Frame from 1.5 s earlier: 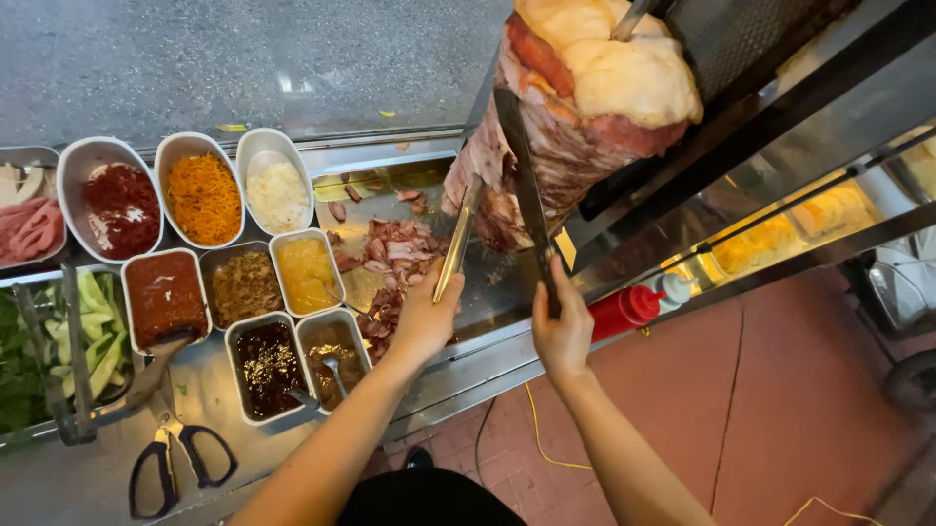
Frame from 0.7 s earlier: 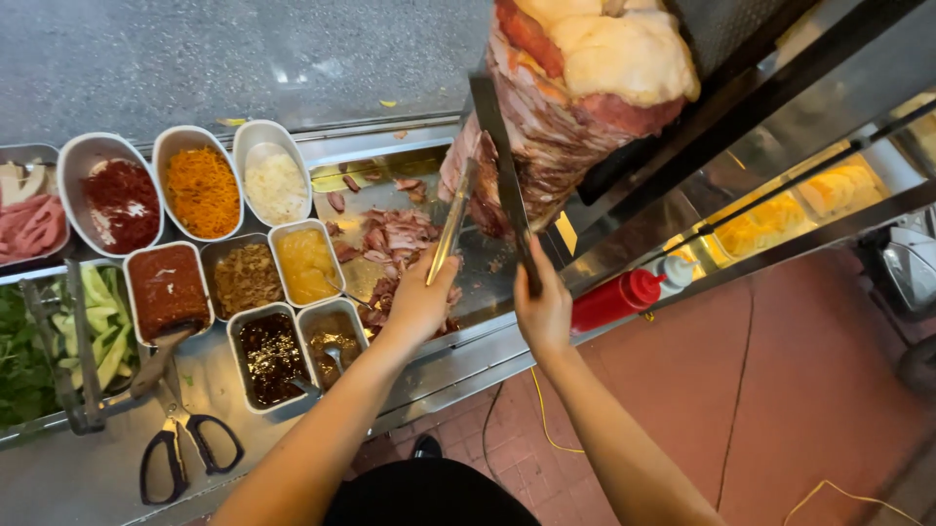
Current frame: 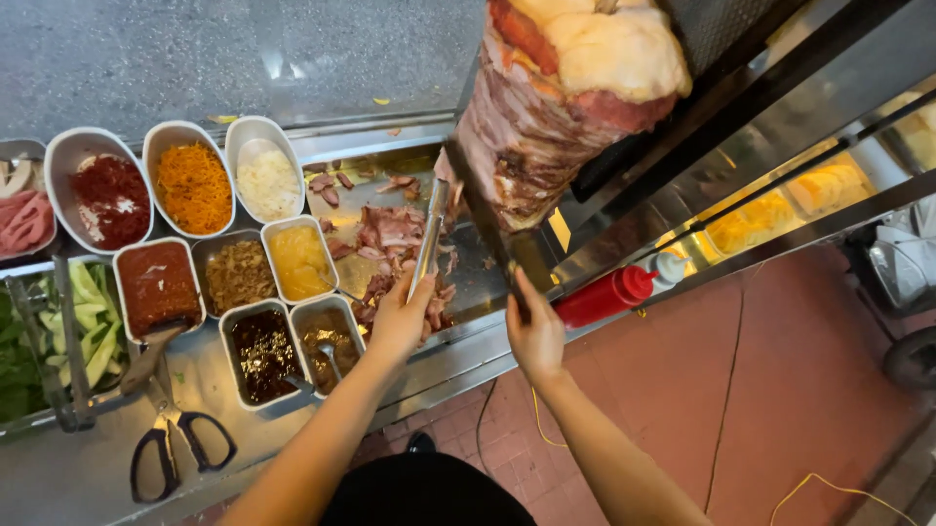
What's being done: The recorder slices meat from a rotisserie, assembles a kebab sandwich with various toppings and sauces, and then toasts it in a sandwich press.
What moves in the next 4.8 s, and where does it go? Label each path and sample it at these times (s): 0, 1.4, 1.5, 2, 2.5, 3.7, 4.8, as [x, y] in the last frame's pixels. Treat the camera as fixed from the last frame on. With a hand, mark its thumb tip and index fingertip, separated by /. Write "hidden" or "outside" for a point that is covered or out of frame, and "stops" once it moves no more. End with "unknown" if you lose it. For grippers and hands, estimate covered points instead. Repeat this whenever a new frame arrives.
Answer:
long dark carving knife: [488, 229] [487, 238] [478, 202] [478, 286] [547, 217] [554, 160] [477, 220]
shiny metal tongs: [429, 237] [431, 257] [434, 256] [402, 261] [466, 253] [451, 218] [382, 245]
left hand: [429, 279]/[436, 272] [428, 285]/[439, 300] [431, 287]/[441, 299] [404, 291]/[412, 306] [462, 299]/[467, 315] [454, 252]/[457, 258] [369, 285]/[348, 275]
right hand: [509, 303]/[519, 273] [504, 310]/[515, 283] [498, 279]/[509, 252] [504, 353]/[516, 327] [540, 319]/[572, 297] [554, 258]/[575, 239] [499, 308]/[519, 279]

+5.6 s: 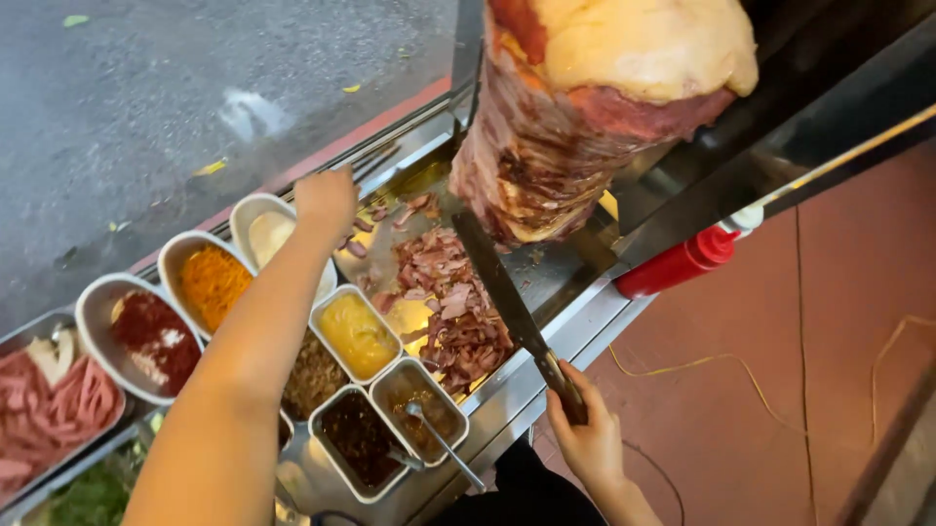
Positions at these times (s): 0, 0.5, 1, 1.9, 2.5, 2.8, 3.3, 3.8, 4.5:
long dark carving knife: [515, 311] [525, 320] [509, 323] [518, 318] [594, 246] [643, 189] [611, 202] [604, 190] [581, 137]
shiny metal tongs: [366, 164] [370, 156] [364, 147] [374, 283] [483, 308] [525, 284] [521, 290] [532, 233] [537, 245]
left hand: [358, 190]/[346, 184] [346, 172]/[345, 173] [358, 168]/[347, 162] [369, 313]/[351, 303] [491, 362]/[486, 348] [537, 327]/[523, 305] [536, 335]/[524, 322] [552, 299]/[541, 272] [554, 306]/[541, 280]
right hand: [550, 394]/[565, 364] [558, 402]/[575, 374] [545, 405]/[561, 373] [554, 402]/[568, 371] [630, 360]/[655, 330] [684, 299]/[708, 263] [648, 295]/[671, 269] [637, 290]/[657, 263] [622, 252]/[641, 218]

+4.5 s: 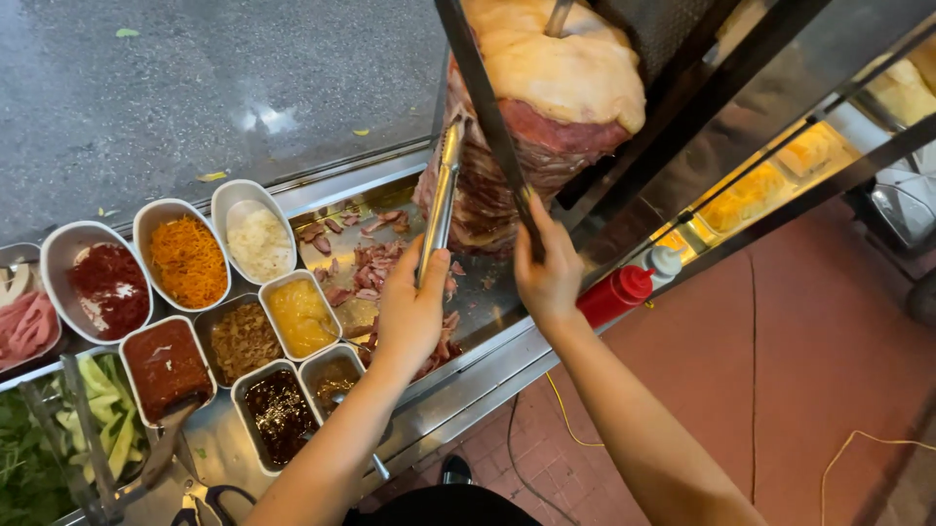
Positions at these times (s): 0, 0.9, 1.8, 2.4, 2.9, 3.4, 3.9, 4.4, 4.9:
long dark carving knife: [491, 120] [498, 174] [490, 217] [472, 181] [479, 198] [474, 212] [474, 251] [472, 270] [480, 256]
shiny metal tongs: [440, 200] [431, 209] [430, 242] [427, 266] [417, 272] [425, 273] [421, 277] [419, 285] [404, 281]
left hand: [445, 253]/[445, 236] [437, 262]/[439, 250] [434, 284]/[431, 272] [434, 294]/[436, 287] [423, 306]/[424, 301] [424, 311]/[433, 324] [423, 308]/[432, 312] [421, 316]/[428, 314] [406, 317]/[415, 333]
right hand: [522, 228]/[536, 196] [530, 263]/[540, 233] [522, 303]/[531, 267] [502, 268]/[513, 232] [510, 285]/[523, 250] [499, 297]/[512, 265] [500, 324]/[508, 295] [501, 340]/[502, 310] [510, 331]/[517, 302]

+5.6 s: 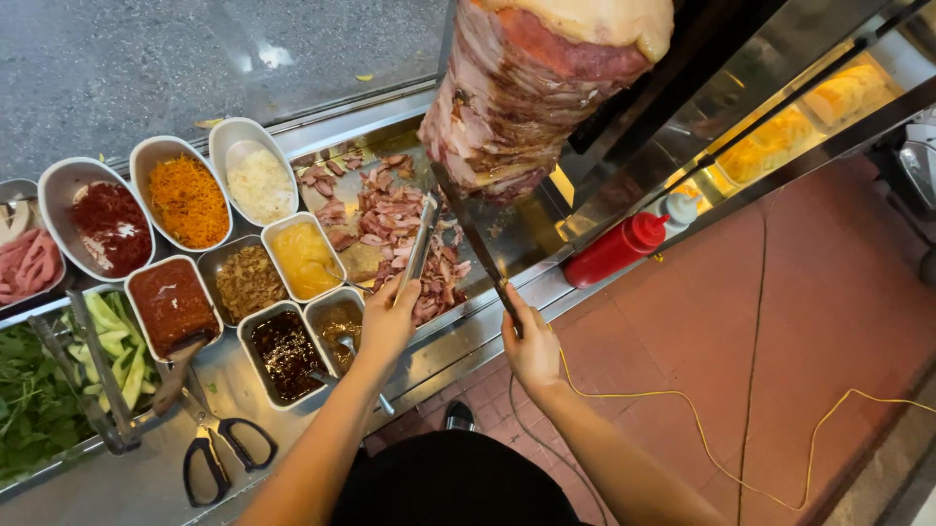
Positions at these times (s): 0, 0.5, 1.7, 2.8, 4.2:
long dark carving knife: [478, 245] [446, 218] [474, 144] [488, 223] [459, 237]
shiny metal tongs: [418, 248] [387, 258] [420, 227] [425, 227] [403, 230]
left hand: [416, 282]/[420, 273] [388, 294]/[361, 279] [427, 261]/[436, 267] [428, 260]/[433, 261] [409, 259]/[416, 271]
right hand: [506, 317]/[509, 284] [482, 293]/[488, 260] [506, 235]/[517, 197] [513, 298]/[522, 270] [491, 304]/[497, 270]

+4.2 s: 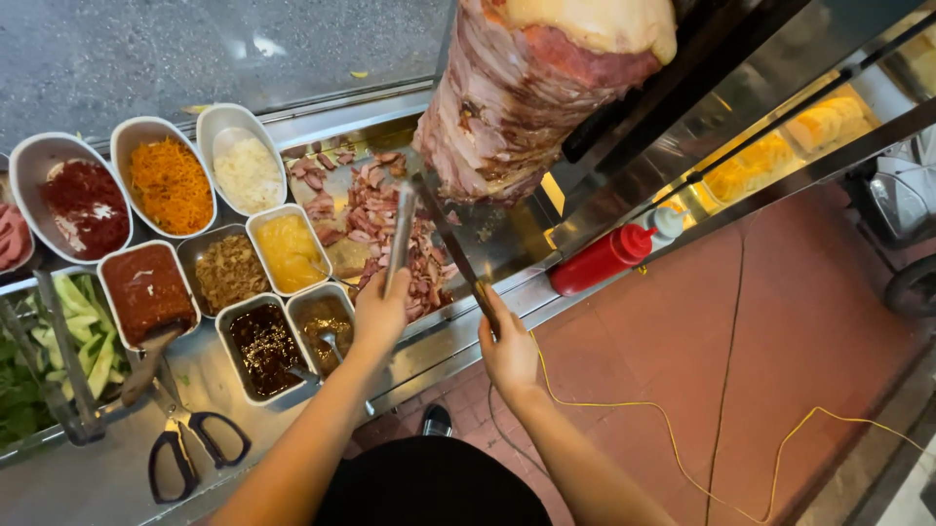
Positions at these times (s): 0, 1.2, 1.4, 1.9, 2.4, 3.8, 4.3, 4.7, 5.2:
long dark carving knife: [455, 251] [539, 146] [531, 76] [527, 69] [537, 88] [509, 140] [504, 150] [504, 163] [494, 174]
shiny metal tongs: [399, 241] [421, 216] [420, 216] [439, 168] [461, 161] [441, 173] [436, 172] [435, 178] [433, 189]
large stack of kebab meat on a spit: [529, 82] [529, 82] [529, 82] [529, 82] [550, 79] stops
left hand: [404, 271]/[409, 283] [429, 251]/[436, 258] [429, 252]/[436, 252] [449, 219]/[443, 203] [469, 214]/[469, 209] [448, 212]/[442, 194] [442, 209]/[442, 197] [439, 217]/[442, 213] [436, 226]/[441, 225]
right hand: [483, 319]/[491, 286] [551, 263]/[578, 234] [541, 208]/[569, 174] [544, 197]/[568, 164] [556, 196]/[576, 167] [533, 237]/[545, 208] [524, 245]/[537, 215] [522, 256]/[538, 224] [507, 266]/[524, 230]

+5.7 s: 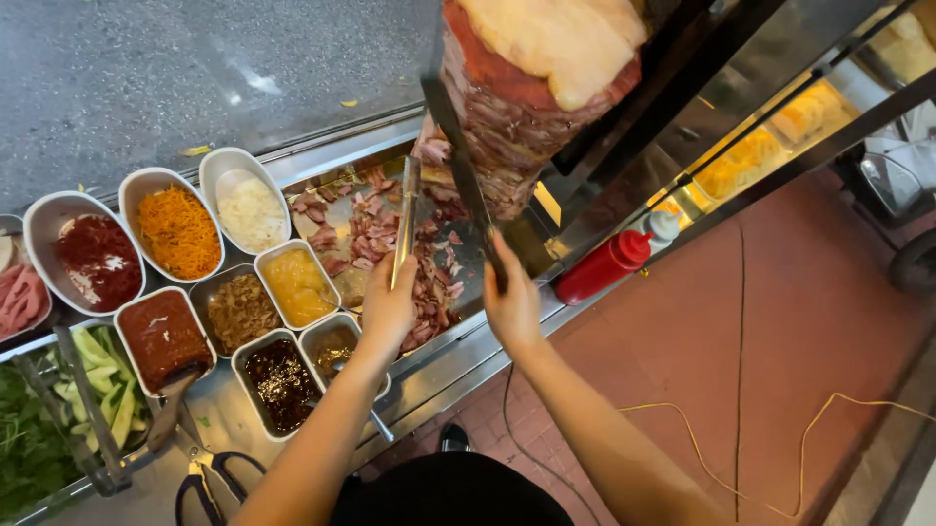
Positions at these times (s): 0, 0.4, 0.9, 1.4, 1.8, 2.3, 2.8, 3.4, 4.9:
long dark carving knife: [467, 180] [453, 151] [437, 178] [438, 200] [437, 206] [452, 243] [451, 48] [458, 145] [450, 113]
shiny metal tongs: [405, 222] [406, 231] [398, 233] [393, 237] [386, 234] [381, 228] [398, 161] [402, 167] [409, 203]
left hand: [411, 259]/[413, 255] [412, 266]/[419, 271] [404, 266]/[411, 270] [400, 270]/[404, 257] [393, 266]/[392, 257] [390, 260]/[388, 252] [406, 198]/[401, 191] [410, 206]/[411, 198] [413, 236]/[424, 245]
right hand: [485, 266]/[497, 232] [479, 237]/[490, 206] [472, 258]/[477, 226] [471, 272]/[474, 240] [471, 274]/[473, 243] [486, 298]/[482, 271] [481, 159]/[490, 119] [482, 235]/[492, 198] [476, 202]/[488, 170]

